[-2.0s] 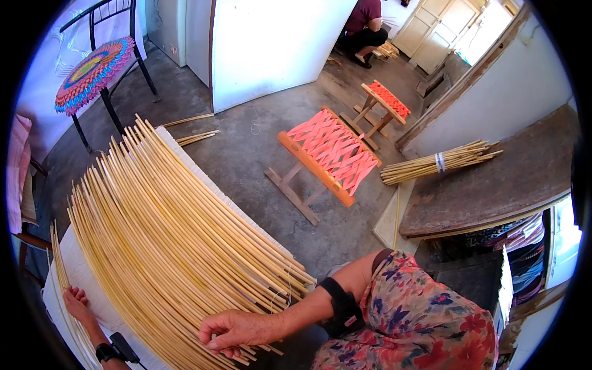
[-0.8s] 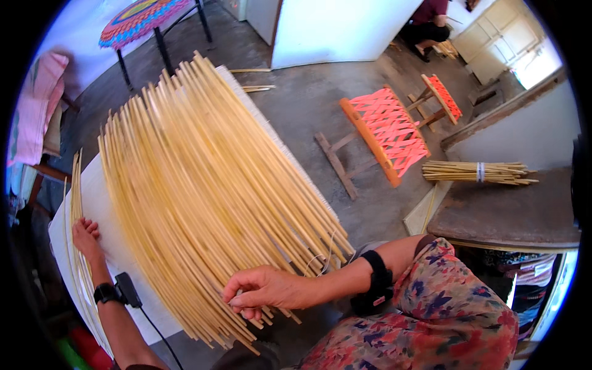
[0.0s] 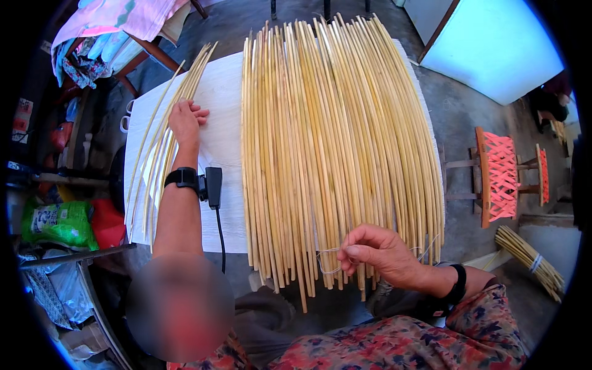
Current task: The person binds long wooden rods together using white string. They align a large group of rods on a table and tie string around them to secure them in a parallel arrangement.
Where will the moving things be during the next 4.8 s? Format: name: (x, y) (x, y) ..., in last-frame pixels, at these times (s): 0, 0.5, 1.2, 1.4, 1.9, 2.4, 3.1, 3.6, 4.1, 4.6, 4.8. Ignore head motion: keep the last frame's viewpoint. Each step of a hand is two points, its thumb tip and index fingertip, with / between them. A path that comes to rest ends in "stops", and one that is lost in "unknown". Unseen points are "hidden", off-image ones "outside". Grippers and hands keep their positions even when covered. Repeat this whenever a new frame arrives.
white string with needle: (327, 259) (329, 258) (329, 261) (328, 264) (345, 254) (485, 325) (452, 222) (529, 243) hidden hidden hidden
left hand: (182, 100)/(193, 103) (163, 75)/(179, 71) (262, 222)/(264, 214) (233, 315)/(234, 303) (226, 310)/(224, 308) unknown
right hand: (352, 247)/(345, 249) (356, 249)/(349, 251) (366, 249)/(359, 248) (361, 248)/(354, 247) (379, 237)/(373, 233) unknown

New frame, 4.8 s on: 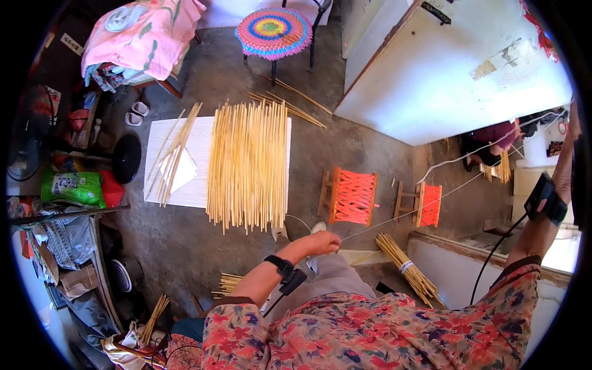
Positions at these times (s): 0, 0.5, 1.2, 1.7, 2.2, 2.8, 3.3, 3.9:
white string with needle: (435, 190) (284, 92) (247, 157) (244, 165) stops
folding stool with orange-brown frame and coral woven seat: (351, 196) (351, 196) (351, 196) (351, 196) (348, 198) (347, 198) (345, 192) (390, 169)
left hand: (337, 246)/(337, 241) (196, 172)/(186, 157) (244, 244)/(246, 240) (253, 235)/(255, 232) (276, 242)/(276, 237) (326, 103)/(325, 104) (313, 201)/(307, 199) (380, 172)/(377, 169)

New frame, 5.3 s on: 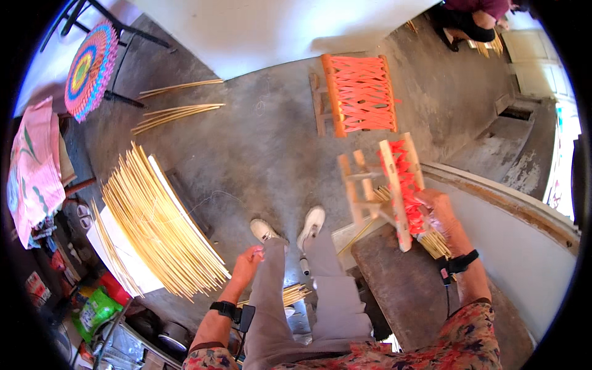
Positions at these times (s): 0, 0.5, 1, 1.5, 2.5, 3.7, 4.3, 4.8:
white string with needle: (171, 224) (171, 224) (171, 224) (171, 224) (171, 224) (171, 224) (171, 224) (168, 205)
folding stool with pale wooden frame and orange woven seat: (398, 190) (293, 205) (297, 203) (291, 197) (301, 204) (245, 225) stops
left hand: (261, 254)/(262, 250) (271, 250)/(270, 244) (293, 253)/(289, 239) (288, 228)/(271, 216) (296, 211)/(282, 207) (295, 254)/(296, 257) (280, 186)/(285, 181) (250, 203)/(250, 195)
right hand: (422, 207)/(417, 197) (307, 228)/(299, 216) (312, 220)/(307, 204) (308, 183)/(300, 176) (348, 136)/(343, 133) (245, 186)/(243, 184) (191, 207)/(188, 212) (177, 205)/(181, 205)

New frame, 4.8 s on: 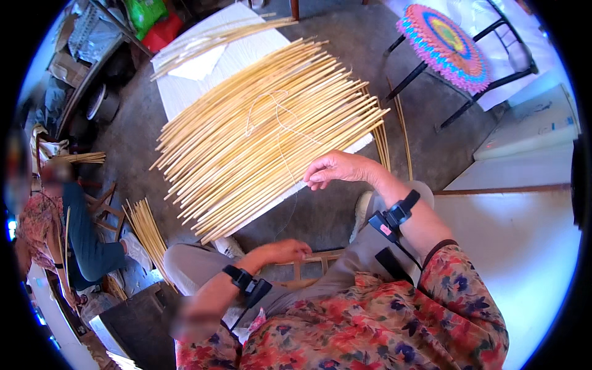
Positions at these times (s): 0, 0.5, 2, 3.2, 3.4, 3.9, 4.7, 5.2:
white string with needle: (280, 134) (290, 149) (299, 216) (348, 221) (337, 224) (316, 233) (309, 227) (298, 221)
left hand: (303, 257)/(310, 253) (277, 238)/(281, 232) (253, 203)/(247, 206) (343, 242)/(348, 217) (337, 243)/(339, 232) (300, 252)/(300, 247) (289, 239)/(290, 233) (291, 237)/(297, 237)
right hand: (313, 178)/(306, 179) (298, 191)/(305, 175) (399, 236)/(392, 233) (365, 242)/(360, 238) (351, 245)/(346, 241) (353, 235)/(328, 233) (329, 245)/(323, 248) (299, 252)/(300, 247)

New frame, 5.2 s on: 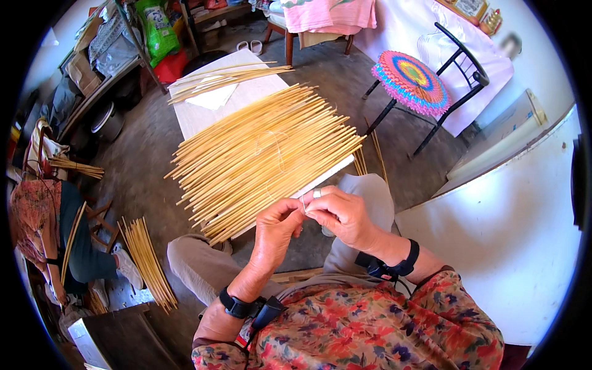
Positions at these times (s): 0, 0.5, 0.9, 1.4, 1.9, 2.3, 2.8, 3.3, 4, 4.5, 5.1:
right hand: (311, 215)/(313, 208) (310, 221)/(309, 214) (312, 219)/(312, 213) (313, 213)/(312, 208) (310, 216)/(311, 215) (310, 215)/(310, 215) (319, 215)/(318, 210) (310, 211)/(308, 209) (312, 203)/(310, 206) stops

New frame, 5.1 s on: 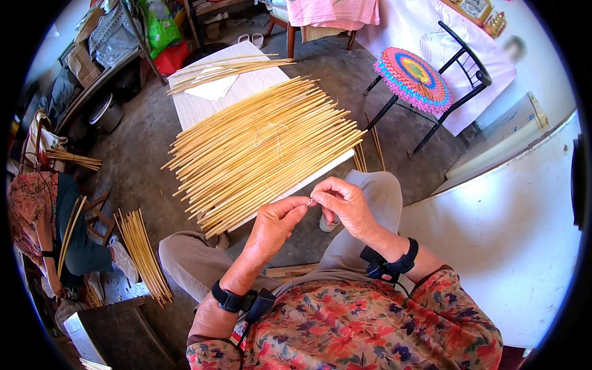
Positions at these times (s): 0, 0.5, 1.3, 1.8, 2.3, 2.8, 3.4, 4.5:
white string with needle: (311, 201) (309, 203) (309, 187) (313, 194) (313, 197) (312, 195) (308, 190) (310, 188)
left hand: (304, 208)/(311, 203) (303, 213)/(312, 206) (296, 196)/(298, 191) (312, 201)/(312, 200) (307, 202)/(314, 200) (307, 199)/(310, 198) (304, 197)/(306, 191) (304, 192)/(307, 191)
right hand: (318, 194)/(315, 196) (318, 191)/(314, 195) (333, 181)/(329, 184) (323, 200)/(322, 194) (321, 205)/(320, 198) (320, 206)/(321, 199) (316, 196)/(319, 190) (318, 195)/(319, 189)

